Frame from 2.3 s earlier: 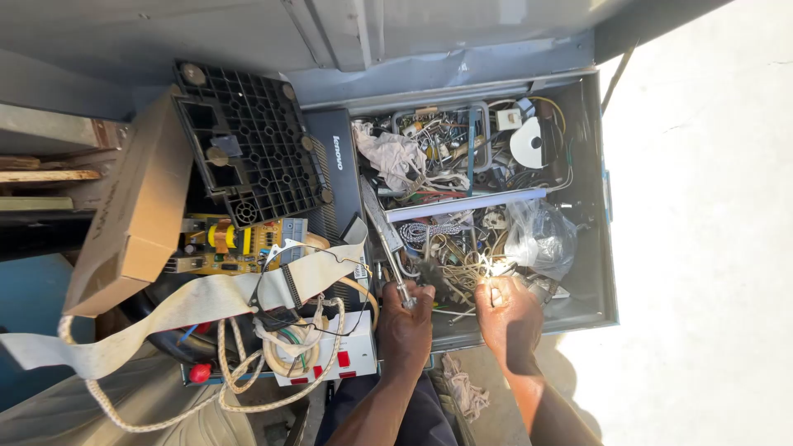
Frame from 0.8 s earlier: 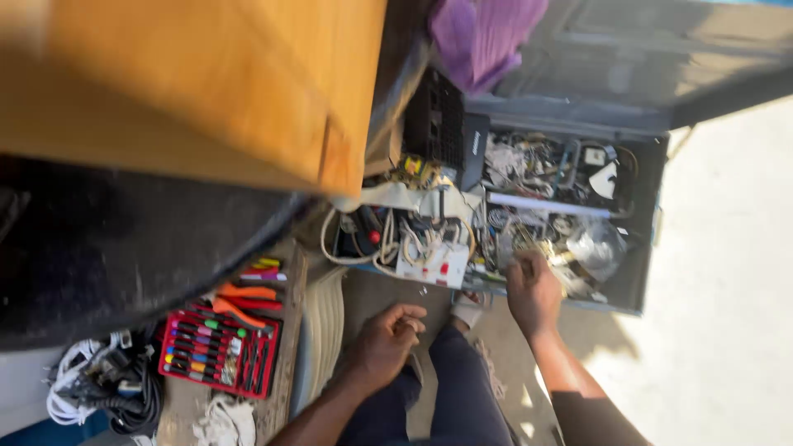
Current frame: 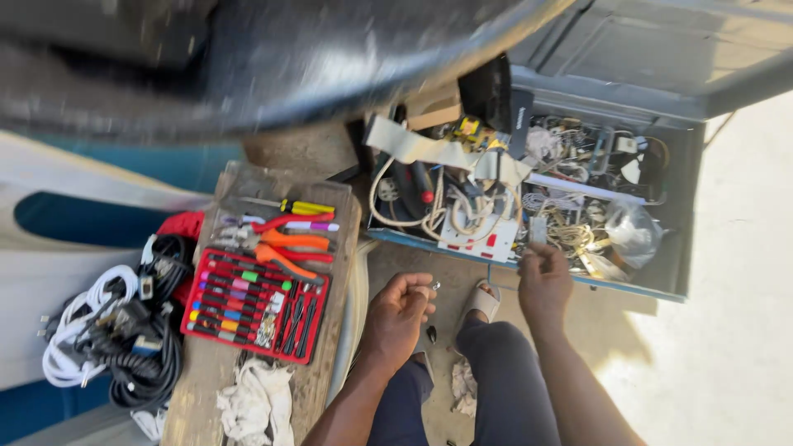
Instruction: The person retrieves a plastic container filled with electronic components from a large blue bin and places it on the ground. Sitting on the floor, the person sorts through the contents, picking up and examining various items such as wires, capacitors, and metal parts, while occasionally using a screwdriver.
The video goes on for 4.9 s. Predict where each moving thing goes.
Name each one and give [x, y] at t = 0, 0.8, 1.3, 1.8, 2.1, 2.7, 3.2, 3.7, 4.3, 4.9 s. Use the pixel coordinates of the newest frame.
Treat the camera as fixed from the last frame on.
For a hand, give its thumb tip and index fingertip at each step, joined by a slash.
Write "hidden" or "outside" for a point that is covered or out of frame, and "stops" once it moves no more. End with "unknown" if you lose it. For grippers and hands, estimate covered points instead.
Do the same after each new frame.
left hand: [423, 292]/[428, 276] [382, 377]/[385, 358] [408, 401]/[414, 382] [390, 368]/[389, 339] [387, 379]/[386, 356] [385, 360]/[382, 329] [389, 378]/[390, 343] [388, 373]/[387, 340] [390, 370]/[388, 349] [403, 348]/[398, 333]
right hand: [532, 253]/[532, 248] [565, 298]/[566, 280] [575, 323]/[573, 302] [555, 357]/[572, 302] [555, 365]/[585, 298] [605, 384]/[680, 333] [584, 371]/[645, 320] [586, 371]/[646, 328] [572, 373]/[589, 328] [542, 347]/[534, 328]

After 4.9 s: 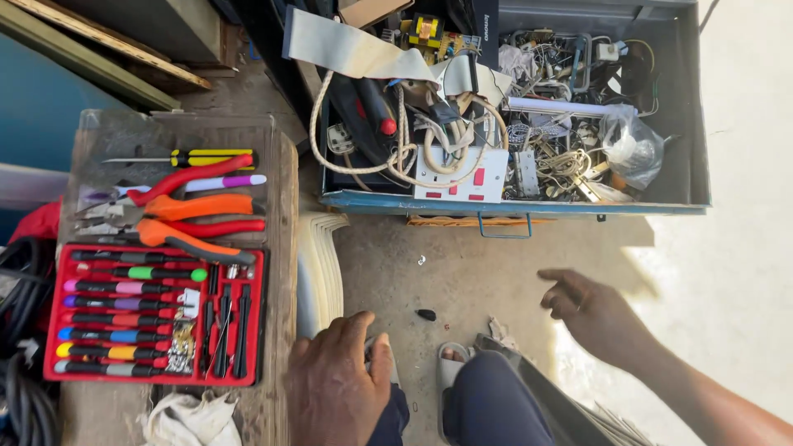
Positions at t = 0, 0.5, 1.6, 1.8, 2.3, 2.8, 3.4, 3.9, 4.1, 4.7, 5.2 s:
clear plastic container of parts: [554, 61] [554, 61] [554, 61] [554, 61] [554, 61] [554, 61] [554, 61] [554, 61] [554, 61] [554, 61] [542, 77]
metal hinge plate: [527, 172] [527, 172] [527, 172] [527, 172] [544, 151] [561, 122] [538, 129] stops
white light tube: [564, 108] [564, 108] [564, 108] [564, 108] [564, 108] [564, 108] [542, 108] [528, 125] [539, 130] stops
left hand: [380, 335]/[370, 316] [449, 228]/[446, 215] [511, 180]/[515, 168] [509, 177]/[510, 165] [510, 167]/[512, 158] [557, 191]/[562, 161] [555, 210]/[546, 202] [556, 198]/[549, 206] [550, 202]/[545, 203] [547, 206]/[548, 207] [547, 208]/[548, 209]
right hand: [557, 298]/[542, 278] [555, 183]/[556, 178] [545, 152]/[533, 151] [519, 171]/[508, 163] [534, 136]/[532, 129] [565, 92]/[557, 87] [552, 110]/[548, 102] [522, 141]/[521, 133] [611, 86]/[586, 95] [571, 83]/[572, 91] [581, 81]/[579, 88]

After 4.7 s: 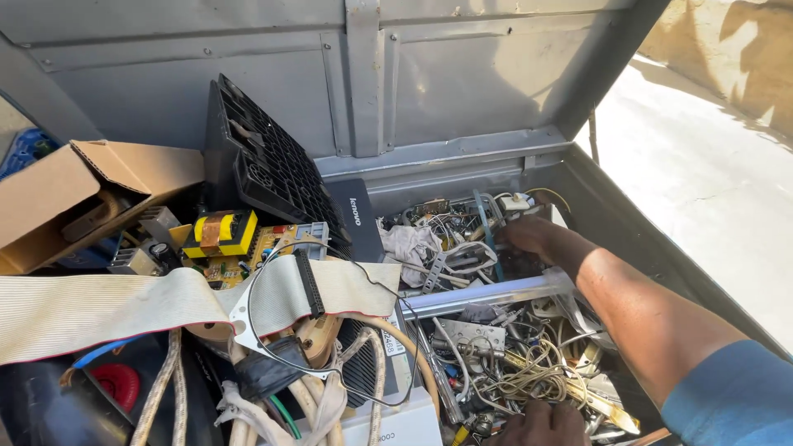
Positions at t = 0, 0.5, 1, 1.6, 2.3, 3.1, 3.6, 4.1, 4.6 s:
clear plastic container of parts: [454, 233] [461, 240] [460, 242] [457, 236] [518, 238] [621, 334] outside outside outside
white cloth with straps: [409, 245] [409, 245] [409, 245] [402, 243] [415, 246] [458, 331] [552, 410] outside outside
yellow-handled screwdriver: hidden hidden hidden hidden [523, 209] [632, 323] [704, 414] outside outside
round metal disc: hidden hidden hidden hidden [477, 252] [538, 365] [606, 416] outside outside
thin white wire: hidden hidden hidden hidden hidden [520, 286] [599, 353] [587, 389] outside
blue hacksaw blade: [488, 234] [500, 231] [487, 232] [472, 237] [554, 252] hidden hidden hidden [503, 285]
left hand: [559, 428]/[562, 433] [560, 432]/[564, 437] [559, 431]/[562, 432] [573, 429]/[562, 383] [531, 378]/[466, 312] [503, 406]/[452, 315] [555, 439]/[516, 362] outside outside
right hand: [497, 238]/[502, 246] [506, 232]/[508, 240] [500, 214]/[492, 230] [488, 220]/[478, 225] [569, 217]/[545, 211] [700, 337]/[644, 296] [785, 433]/[691, 414] outside/[693, 408] outside

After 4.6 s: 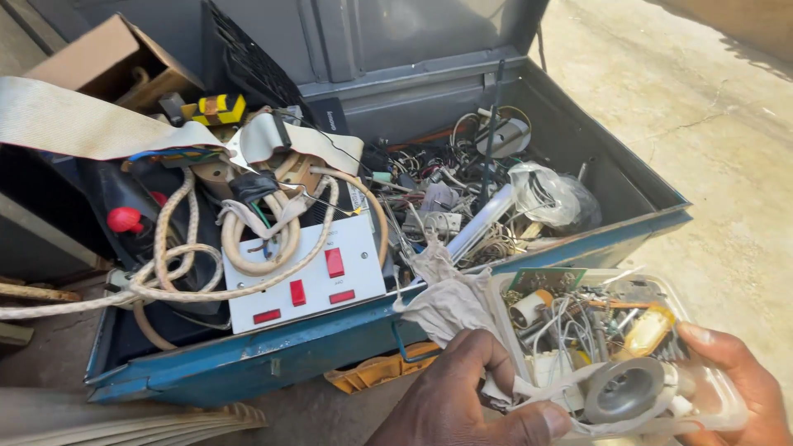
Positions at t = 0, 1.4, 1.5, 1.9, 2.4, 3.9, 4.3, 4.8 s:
clear plastic container of parts: [607, 353] [464, 416] [456, 413] [444, 434] [452, 442] stops
white cloth with straps: [449, 304] outside outside [389, 425] [419, 438] outside stops
yellow-handled screwdriver: [643, 334] [481, 414] [471, 409] [455, 424] hidden [470, 445] stops
round metal disc: [624, 391] outside [447, 445] outside hidden [483, 407] [478, 430] [482, 418]
small white square block: hidden hidden hidden hidden hidden outside outside [402, 432]
thin white wire: [564, 332] [459, 422] [451, 417] [429, 431] hidden outside stops
left hand: [553, 408]/[501, 389] outside outside outside [398, 441]/[395, 437] outside outside [396, 432]/[407, 418]
right hand: [672, 401]/[684, 329] [498, 419]/[474, 405] [487, 415]/[464, 404] [472, 432]/[469, 427] outside/[435, 444] [485, 405]/[477, 404] [478, 426]/[466, 426] [477, 409]/[464, 410]

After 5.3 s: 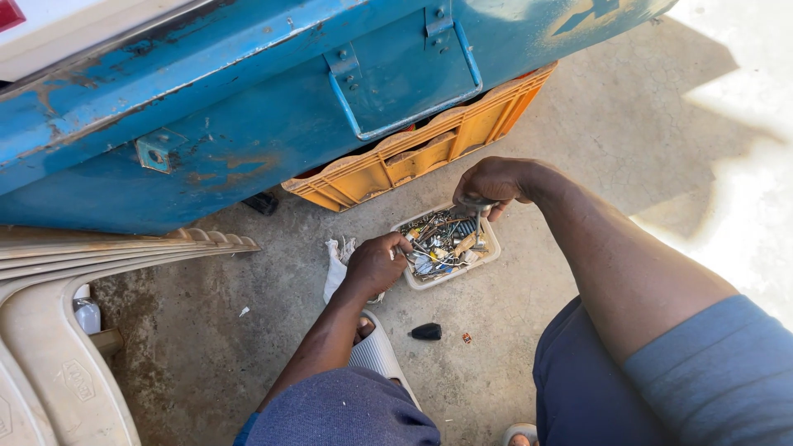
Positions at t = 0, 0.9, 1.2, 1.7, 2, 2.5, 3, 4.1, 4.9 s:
yellow-handled screwdriver: [465, 244] [465, 244] [465, 244] [465, 244] [465, 244] hidden hidden [453, 197] [459, 214]
round metal disc: [477, 203] [482, 208] [483, 204] [473, 217] [467, 224] [389, 244] [381, 241] hidden [377, 294]
small white square block: [395, 253] hidden hidden hidden hidden [373, 257] [368, 255] [349, 242] [382, 248]
thin white wire: [424, 251] [422, 249] [412, 237] [356, 235] stops
left hand: [401, 258]/[411, 254] [434, 281]/[433, 271] [409, 254]/[411, 253] [354, 249]/[355, 244] [357, 232]/[349, 230] [394, 233]/[398, 215] [386, 225]/[389, 210] [370, 241]/[370, 231] [402, 250]/[401, 237]
right hand: [466, 198]/[454, 206] [456, 196]/[468, 199] [457, 197]/[468, 199] [450, 217]/[460, 221] [427, 224]/[441, 232] [466, 252]/[460, 241] [477, 256]/[474, 247] [454, 217]/[449, 208] [472, 240]/[467, 224]

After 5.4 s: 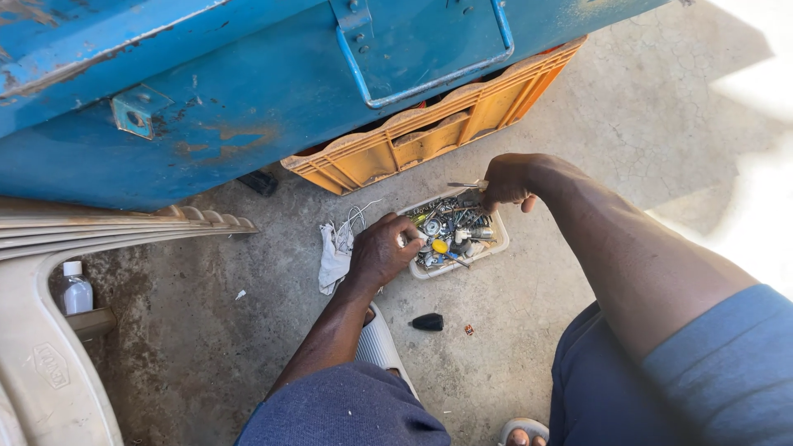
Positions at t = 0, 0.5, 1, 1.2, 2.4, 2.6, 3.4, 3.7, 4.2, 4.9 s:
yellow-handled screwdriver: [477, 185] [475, 187] [475, 185] [475, 182] [470, 191] [451, 209] [457, 198] [475, 174] [461, 193] [470, 177]
small white square block: [400, 240] [405, 231] [411, 230] [413, 230] [408, 258] [407, 254] [405, 240] [404, 235] [378, 238] [410, 234]
small metal and white component: [462, 234] [462, 234] [462, 234] [449, 237] [435, 240] [434, 238] [439, 235] [434, 232] stops
left hand: [419, 245]/[415, 238] [426, 230]/[427, 227] [436, 237]/[435, 236] [437, 234]/[435, 234] [425, 246]/[441, 219] [431, 252]/[441, 215] [422, 236]/[434, 206] [413, 202]/[418, 212] [387, 217]/[387, 217] [407, 237]/[411, 217]
right hand: [486, 211]/[490, 202] [480, 211]/[485, 205] [480, 210]/[488, 203] [478, 211]/[488, 203] [480, 217]/[475, 208] [451, 236]/[455, 225] [462, 220]/[466, 210] [471, 200]/[478, 202] [468, 211]/[463, 205] [468, 197]/[467, 192]

